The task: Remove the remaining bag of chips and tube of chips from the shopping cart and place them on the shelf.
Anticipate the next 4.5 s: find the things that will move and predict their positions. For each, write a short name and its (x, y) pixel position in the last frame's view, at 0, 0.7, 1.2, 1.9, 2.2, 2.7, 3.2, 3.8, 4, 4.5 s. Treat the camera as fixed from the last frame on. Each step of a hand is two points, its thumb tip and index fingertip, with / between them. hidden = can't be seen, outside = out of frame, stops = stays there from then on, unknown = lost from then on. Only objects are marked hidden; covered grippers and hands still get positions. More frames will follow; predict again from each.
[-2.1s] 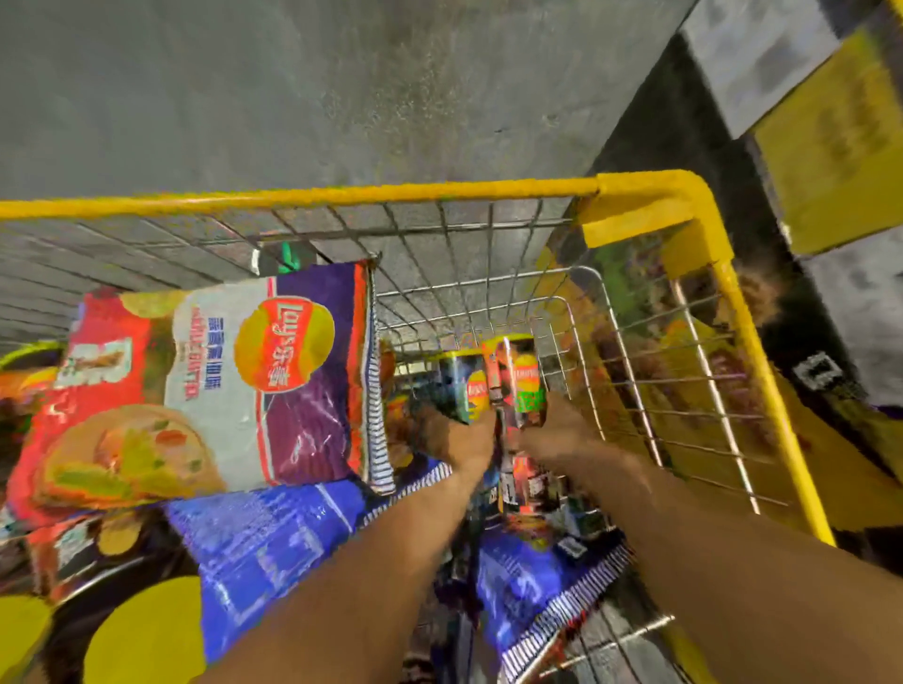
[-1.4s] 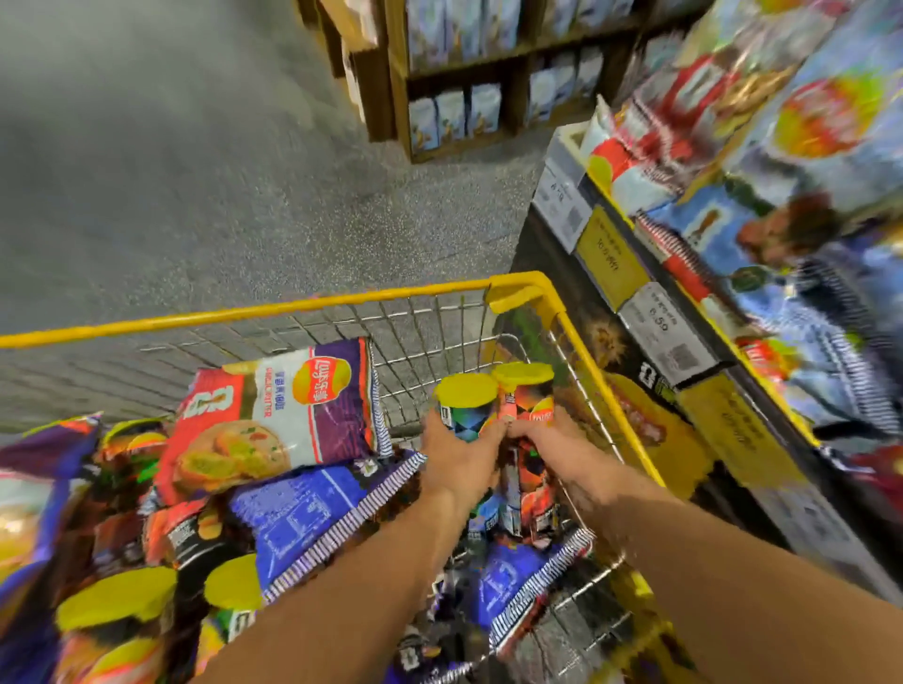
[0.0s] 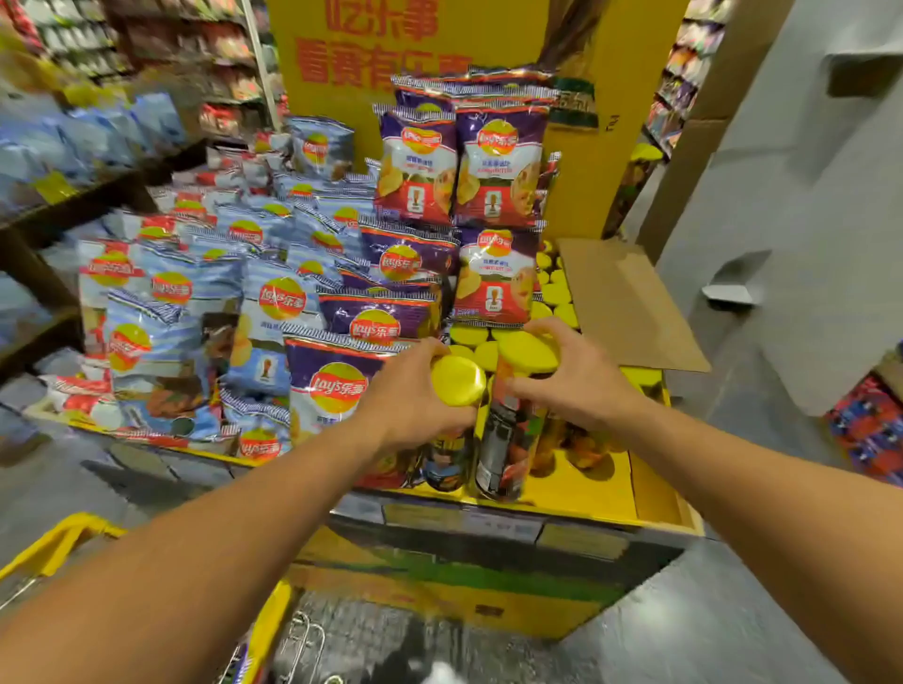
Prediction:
blue Lay's chip tube with yellow lid: (453, 420) (459, 457) (465, 462) hidden hidden hidden hidden hidden hidden hidden
red Lay's chip tube with yellow lid: (514, 416) (546, 413) (537, 457) hidden hidden hidden hidden hidden hidden hidden
left hand: (483, 414)/(451, 351) (467, 473)/(455, 406) (475, 486)/(502, 412) (398, 448)/(407, 426) (229, 548)/(235, 535) outside outside outside outside outside
right hand: (500, 380)/(522, 324) (528, 397)/(545, 343) (537, 469)/(529, 405) (411, 447)/(426, 453) (278, 532)/(298, 531) outside outside outside outside outside

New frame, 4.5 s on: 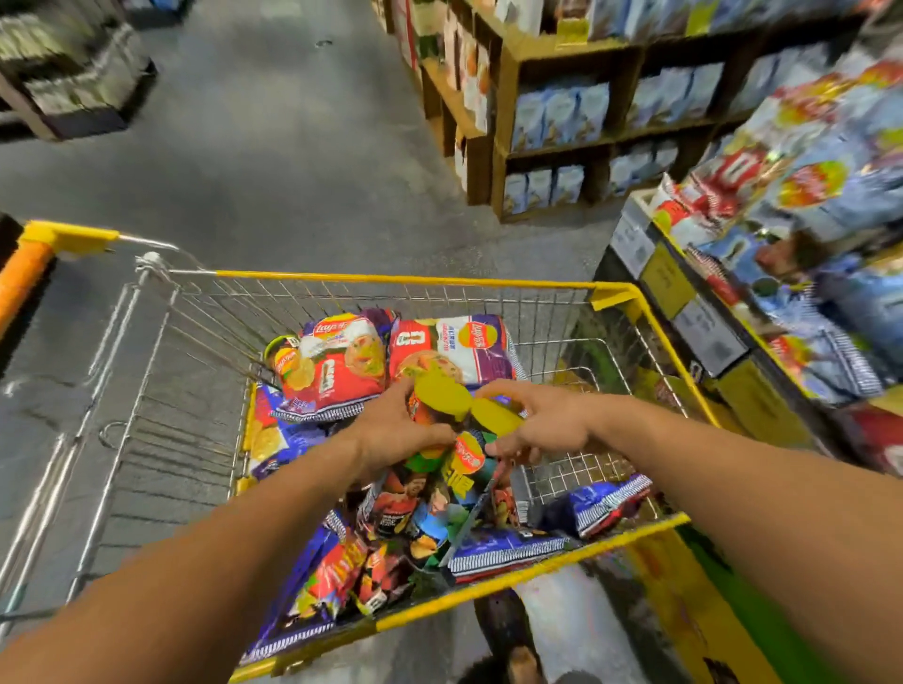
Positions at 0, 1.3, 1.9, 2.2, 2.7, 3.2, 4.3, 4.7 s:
red and green Lay's chip tube: (420, 444) outside outside outside outside stops
blue and black Lay's chip tube: (463, 482) outside outside outside outside outside stops
left hand: (460, 438)/(442, 391) outside outside outside outside outside (577, 394)/(577, 403) (363, 357)/(365, 344)
right hand: (485, 450)/(471, 397) outside outside outside outside outside (656, 428)/(664, 449) (508, 389)/(518, 390)

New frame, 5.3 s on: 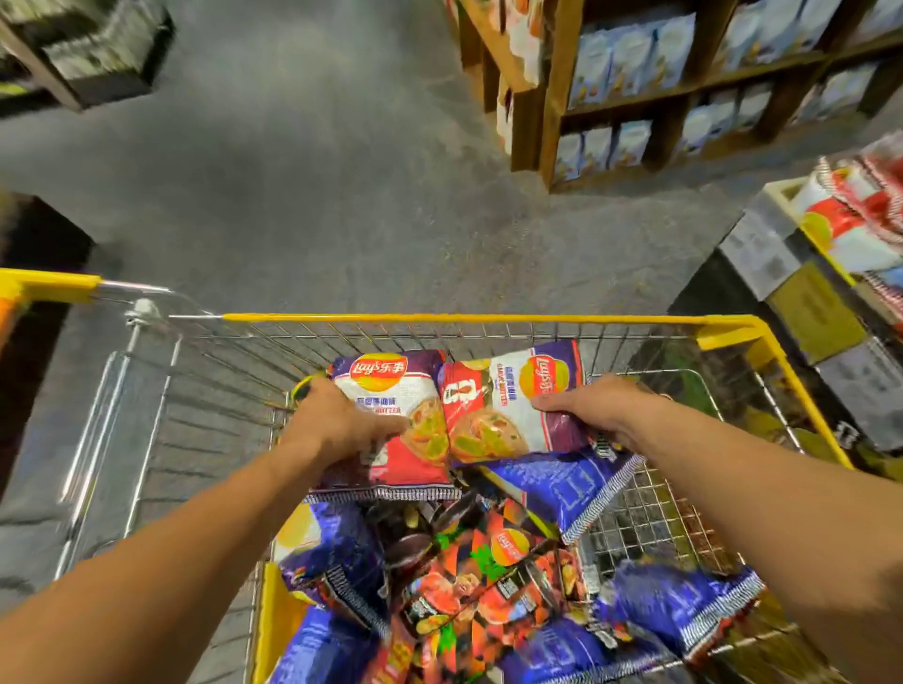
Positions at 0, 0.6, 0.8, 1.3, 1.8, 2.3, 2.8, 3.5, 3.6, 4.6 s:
purple and red Lay's garlic butter bag: (391, 426) (408, 451) (469, 458) outside hidden hidden outside outside outside outside
purple and red Lay's garlic butter bag: (514, 403) (562, 437) (707, 503) hidden hidden hidden hidden hidden hidden hidden
left hand: (413, 417)/(359, 425) (409, 458)/(369, 374) (457, 484)/(431, 374) outside unknown
right hand: (520, 407)/(551, 410) (605, 451)/(602, 375) (746, 485)/(721, 421) outside unknown

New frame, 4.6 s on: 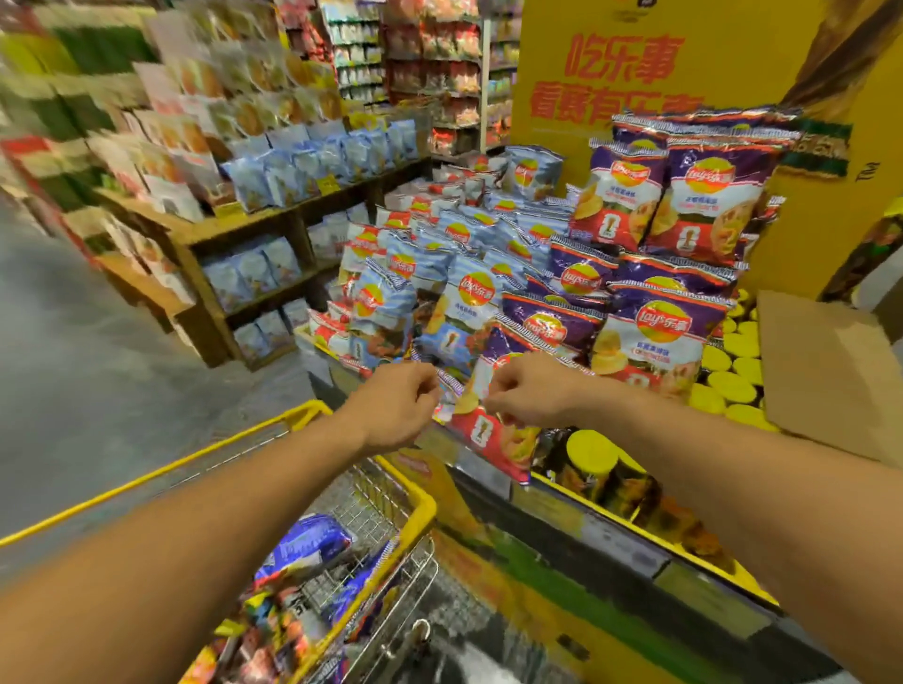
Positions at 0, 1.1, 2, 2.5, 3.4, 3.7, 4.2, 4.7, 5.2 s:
red and black Lay's chip tube: outside outside outside outside (163, 596) (210, 543) (375, 486) (668, 485) (845, 492)
red and black Lay's chip tube: outside outside outside (232, 673) (242, 572) (273, 543) (415, 505) (747, 521) outside
left hand: (433, 391)/(427, 406) outside outside (212, 656)/(190, 664) (198, 550)/(216, 544) (235, 470)/(270, 481) (414, 416)/(422, 398) (735, 432)/(713, 402) (900, 510)/(881, 431)
right hand: (485, 400)/(505, 416) (169, 653)/(191, 659) outside (247, 602)/(263, 598) (245, 643)/(257, 575) (275, 485)/(311, 481) (438, 426)/(457, 415) (738, 447)/(761, 416) outside

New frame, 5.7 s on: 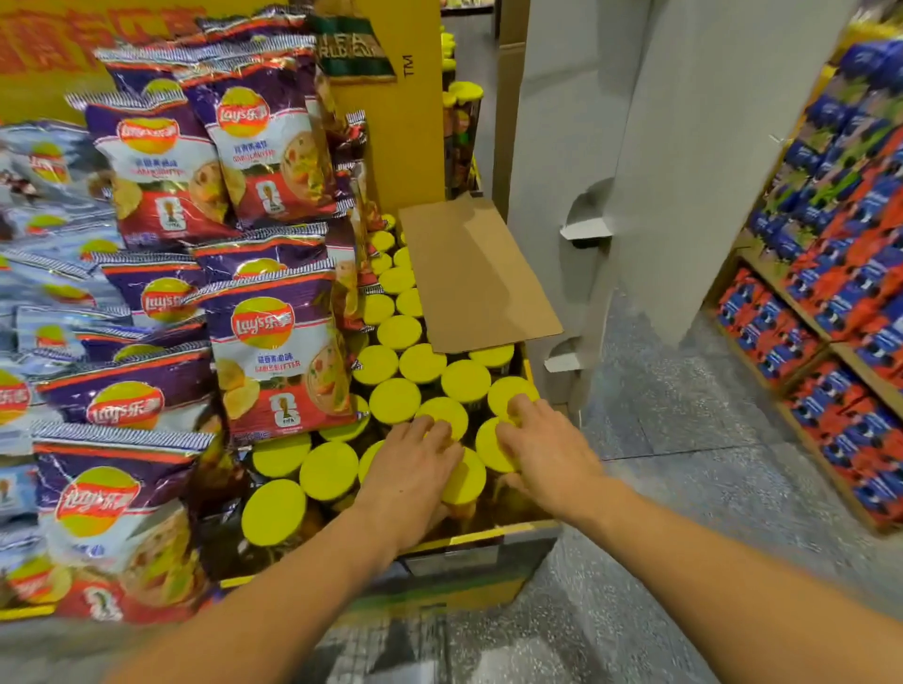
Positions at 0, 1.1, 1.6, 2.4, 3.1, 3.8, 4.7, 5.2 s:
red and black Lay's chip tube: (460, 487) hidden hidden hidden hidden hidden (432, 498) (432, 498)
red and black Lay's chip tube: hidden hidden hidden outside outside hidden outside (372, 552)
red and black Lay's chip tube: hidden hidden outside outside outside hidden outside (541, 500)
left hand: (455, 503)/(455, 442) outside/(11, 673) outside outside outside outside (286, 578)/(221, 488) (425, 473)/(360, 392)
right hand: (506, 492)/(512, 450) (42, 645)/(75, 639) outside outside outside outside (324, 509)/(358, 418) (507, 422)/(515, 353)

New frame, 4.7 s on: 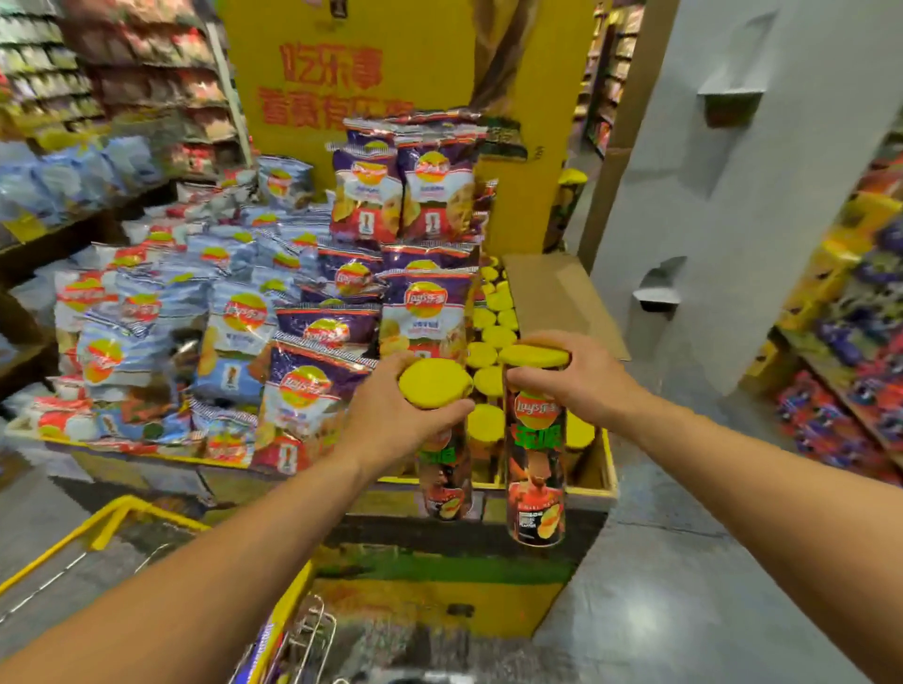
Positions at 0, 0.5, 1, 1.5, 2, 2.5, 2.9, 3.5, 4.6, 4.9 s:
red and black Lay's chip tube: (485, 440) (485, 440) (485, 440) (541, 447) (538, 453) hidden hidden hidden hidden hidden
red and black Lay's chip tube: (442, 440) (509, 408) (494, 446) hidden hidden hidden hidden hidden hidden hidden
red and black Lay's chip tube: (536, 444) (627, 405) (630, 396) (632, 391) (593, 448) (577, 456) (562, 463) hidden hidden hidden
left hand: (476, 405)/(430, 363) (541, 394)/(500, 341) (506, 466)/(493, 406) (551, 478)/(566, 433) (524, 450)/(552, 427) (461, 457)/(476, 447) (292, 530)/(312, 516) outside outside outside
right hand: (503, 373)/(513, 342) (599, 377)/(608, 338) (602, 399)/(593, 353) (609, 409)/(600, 359) (582, 480)/(580, 439) (511, 422)/(523, 431) (340, 486)/(364, 496) outside outside outside

